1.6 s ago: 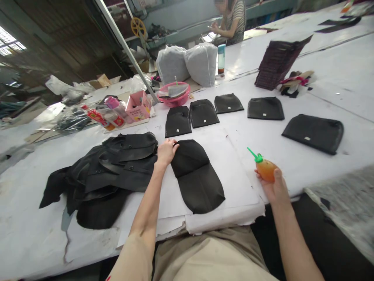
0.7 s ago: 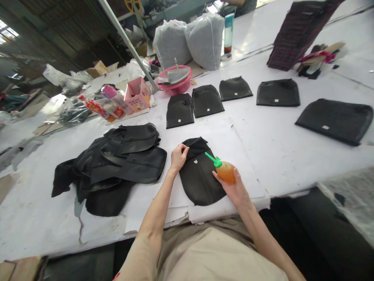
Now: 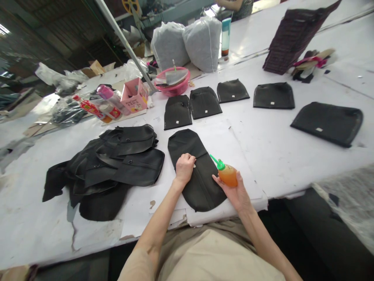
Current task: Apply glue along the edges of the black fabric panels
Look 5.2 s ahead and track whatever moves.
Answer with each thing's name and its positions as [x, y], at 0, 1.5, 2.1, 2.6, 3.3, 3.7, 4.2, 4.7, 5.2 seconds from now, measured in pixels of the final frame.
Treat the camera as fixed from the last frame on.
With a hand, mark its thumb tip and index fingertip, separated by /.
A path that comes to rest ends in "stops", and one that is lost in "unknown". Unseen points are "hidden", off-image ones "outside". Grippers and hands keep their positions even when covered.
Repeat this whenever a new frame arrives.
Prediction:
orange glue bottle with green nozzle: [228, 176] [239, 158] [232, 154] [231, 154] [233, 157] [236, 161] [239, 169] [243, 177] [247, 186]
left hand: [195, 160]/[195, 161] [213, 173]/[209, 159] stops
right hand: [238, 170]/[228, 169] [232, 160]/[243, 150] [226, 157]/[233, 146] [224, 157]/[232, 145] [226, 161]/[234, 148] [228, 166]/[237, 152] [231, 172]/[240, 159] [235, 181]/[244, 165] [240, 190]/[249, 174]

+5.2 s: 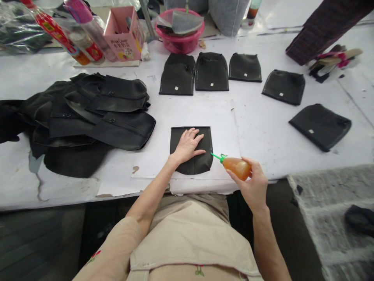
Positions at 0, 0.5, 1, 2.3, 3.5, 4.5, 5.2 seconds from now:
orange glue bottle with green nozzle: [237, 168] [237, 172] [237, 178] [238, 181] [238, 184] [232, 187] [228, 190]
left hand: [204, 150]/[202, 135] [206, 167]/[207, 162] [205, 167]/[206, 163] [204, 166]/[206, 162] [211, 159]/[210, 154] [212, 156]/[210, 152] [199, 164]/[202, 156]
right hand: [229, 170]/[242, 158] [229, 174]/[242, 162] [230, 181]/[243, 168] [233, 187]/[242, 173] [230, 187]/[247, 179] [226, 190]/[241, 181] [220, 193]/[235, 182]

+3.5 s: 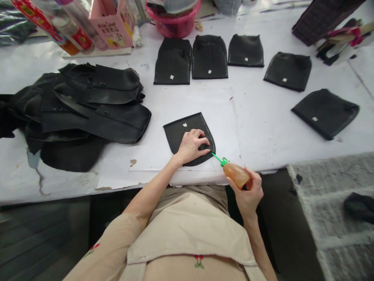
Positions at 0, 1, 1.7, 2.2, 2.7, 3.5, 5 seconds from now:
orange glue bottle with green nozzle: [236, 174] [230, 177] [226, 180] [217, 181] [214, 181] [212, 179] [231, 180]
left hand: [209, 150]/[208, 146] [210, 148]/[208, 143] [197, 156]/[200, 147] [197, 157]/[199, 147] [191, 159]/[194, 149] [190, 157]/[194, 149] [204, 154]/[202, 142]
right hand: [228, 177]/[245, 169] [224, 181]/[239, 171] [218, 184]/[233, 172] [211, 186]/[225, 174] [208, 186]/[221, 173] [207, 185]/[218, 171] [221, 182]/[239, 174]

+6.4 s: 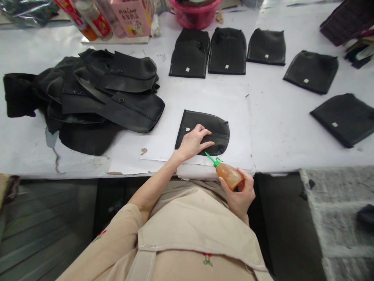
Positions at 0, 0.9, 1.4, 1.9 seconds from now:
orange glue bottle with green nozzle: [229, 176] [216, 170] [207, 167] [206, 163]
left hand: [212, 144]/[210, 136] [184, 137]/[183, 130] stops
right hand: [220, 178]/[238, 169] [209, 174]/[224, 164] [199, 171]/[212, 159] [202, 165]/[211, 155]

